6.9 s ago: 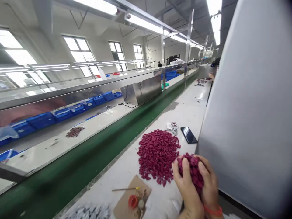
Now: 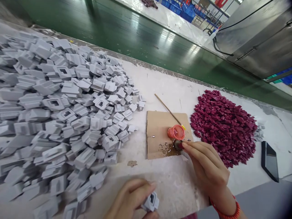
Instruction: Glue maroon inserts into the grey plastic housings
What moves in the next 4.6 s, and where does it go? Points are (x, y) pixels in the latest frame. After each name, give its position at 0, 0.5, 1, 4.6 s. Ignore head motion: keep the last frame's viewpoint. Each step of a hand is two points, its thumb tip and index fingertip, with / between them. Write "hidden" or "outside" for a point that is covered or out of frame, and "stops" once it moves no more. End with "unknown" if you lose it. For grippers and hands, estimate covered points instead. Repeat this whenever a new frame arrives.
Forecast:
grey plastic housing: hidden hidden (148, 192) (128, 49)
maroon insert: (181, 145) (194, 145) (157, 192) (133, 48)
right hand: (191, 151)/(183, 146) (199, 151)/(196, 146) (163, 196)/(159, 192) (192, 152)/(185, 147)

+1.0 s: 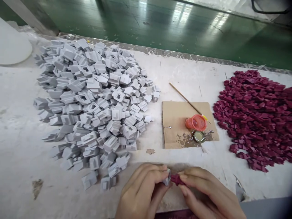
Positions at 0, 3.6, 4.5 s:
grey plastic housing: (167, 178) (139, 34) (139, 34)
maroon insert: (177, 179) (144, 32) (144, 32)
maroon insert: hidden (205, 138) (178, 176)
left hand: (161, 181)/(168, 178) (169, 179)/(175, 174) (165, 179)/(172, 177)
right hand: (183, 184)/(178, 180) (215, 144)/(207, 139) (189, 180)/(183, 182)

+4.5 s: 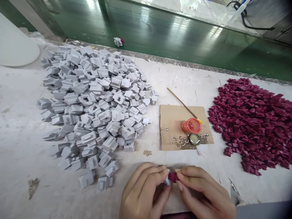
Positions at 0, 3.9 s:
grey plastic housing: (167, 177) (123, 44)
maroon insert: (173, 177) (129, 45)
left hand: (161, 181)/(168, 179) (168, 179)/(172, 176)
right hand: (184, 182)/(178, 183) (206, 171)/(204, 168)

